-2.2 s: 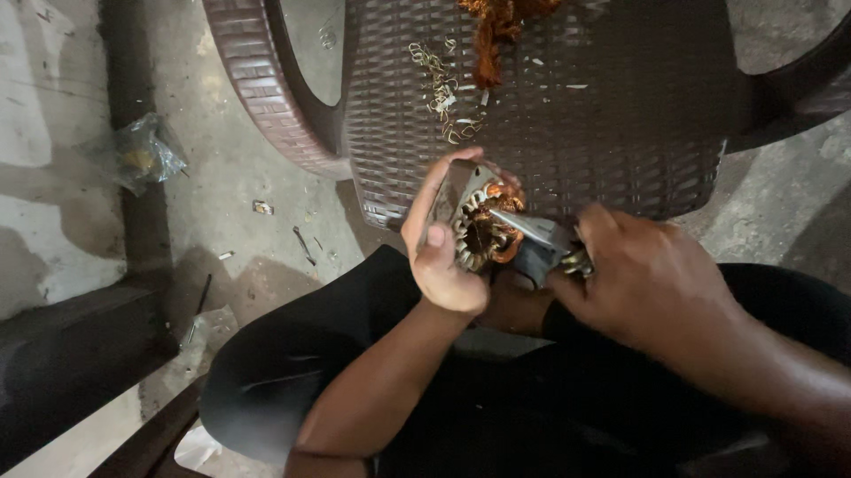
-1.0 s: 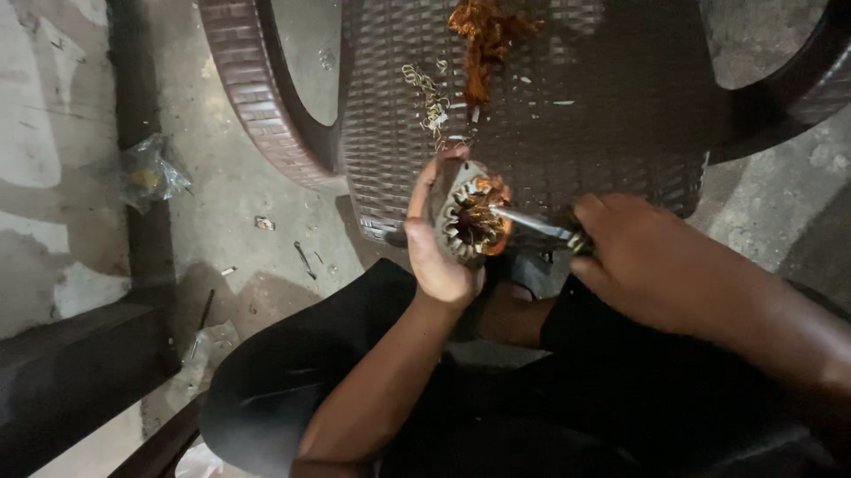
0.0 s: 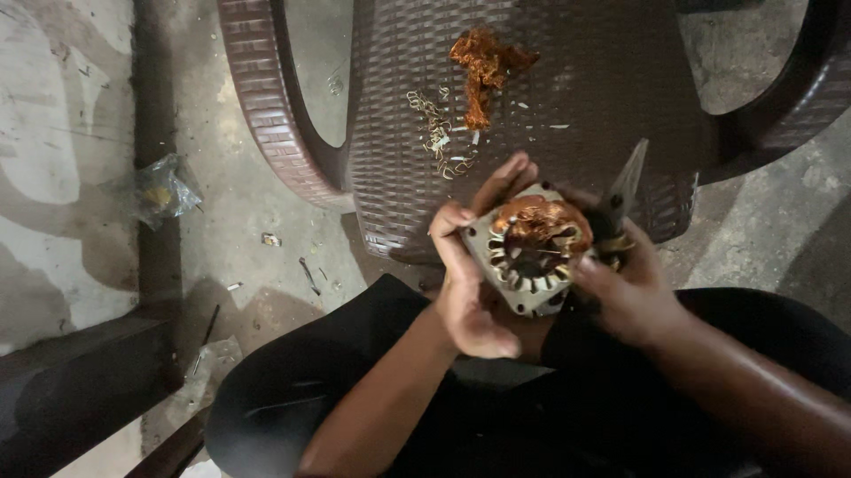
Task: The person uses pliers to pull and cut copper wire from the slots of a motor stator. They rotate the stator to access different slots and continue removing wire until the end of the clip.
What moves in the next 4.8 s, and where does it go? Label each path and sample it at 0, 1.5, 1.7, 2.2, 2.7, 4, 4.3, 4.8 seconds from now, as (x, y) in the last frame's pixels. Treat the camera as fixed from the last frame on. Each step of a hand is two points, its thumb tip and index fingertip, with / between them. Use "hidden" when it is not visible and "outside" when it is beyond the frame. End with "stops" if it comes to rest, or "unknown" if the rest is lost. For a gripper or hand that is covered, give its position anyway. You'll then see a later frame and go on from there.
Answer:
motor stator with copper windings: (532, 250) (482, 262) (503, 260) (513, 267) (522, 272) (522, 267) (529, 281) (530, 287)
left hand: (522, 347)/(470, 202) (536, 324)/(467, 197) (546, 327)/(466, 205) (554, 345)/(470, 216) (568, 348)/(467, 220) (559, 337)/(462, 210) (550, 358)/(477, 216) (532, 383)/(486, 225)
right hand: (575, 269)/(571, 205) (524, 315)/(501, 294) (510, 322)/(492, 292) (507, 298)/(497, 263) (511, 299)/(505, 260) (519, 267)/(511, 241) (520, 279)/(506, 257) (514, 283)/(499, 256)

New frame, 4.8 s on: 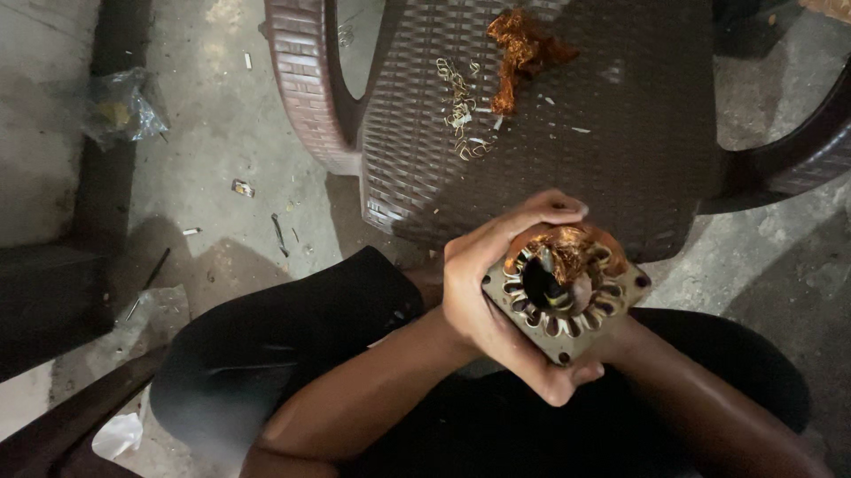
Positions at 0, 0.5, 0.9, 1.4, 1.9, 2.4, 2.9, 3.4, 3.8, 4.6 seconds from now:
motor stator with copper windings: (564, 287) (558, 262) (547, 254) (539, 307) (544, 316) (548, 326) (542, 325) (537, 323) (546, 324) (562, 297)
left hand: (582, 386)/(565, 217) (550, 338)/(559, 202) (584, 345)/(555, 260) (550, 367)/(506, 310) (561, 368)/(505, 316) (559, 386)/(517, 328) (551, 383)/(518, 333) (534, 387)/(509, 326) (579, 397)/(538, 329) (568, 386)/(542, 315)
right hand: (530, 278)/(515, 248) (526, 299)/(520, 259) (526, 298)/(520, 257) (515, 288)/(514, 248) (514, 268)/(517, 231) (511, 262)/(509, 228) (510, 257)/(502, 232) (516, 248)/(506, 229) (522, 265)/(525, 222) (545, 308)/(530, 257)

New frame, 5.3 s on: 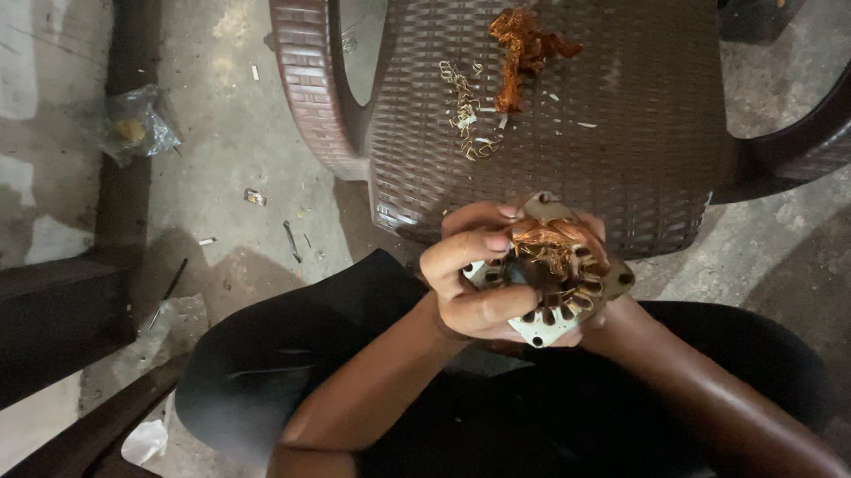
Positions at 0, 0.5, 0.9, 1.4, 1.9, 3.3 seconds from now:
motor stator with copper windings: (547, 270) (545, 271) (526, 258) (537, 262) (536, 254) (543, 311)
left hand: (592, 318)/(539, 295) (603, 310)/(543, 298) (593, 288)/(521, 284) (605, 294)/(550, 285) (605, 292)/(539, 274) (533, 364)/(512, 311)
right hand: (524, 275)/(521, 220) (529, 279)/(533, 210) (497, 249)/(533, 212) (506, 244)/(536, 183) (524, 255)/(529, 222) (511, 285)/(510, 257)

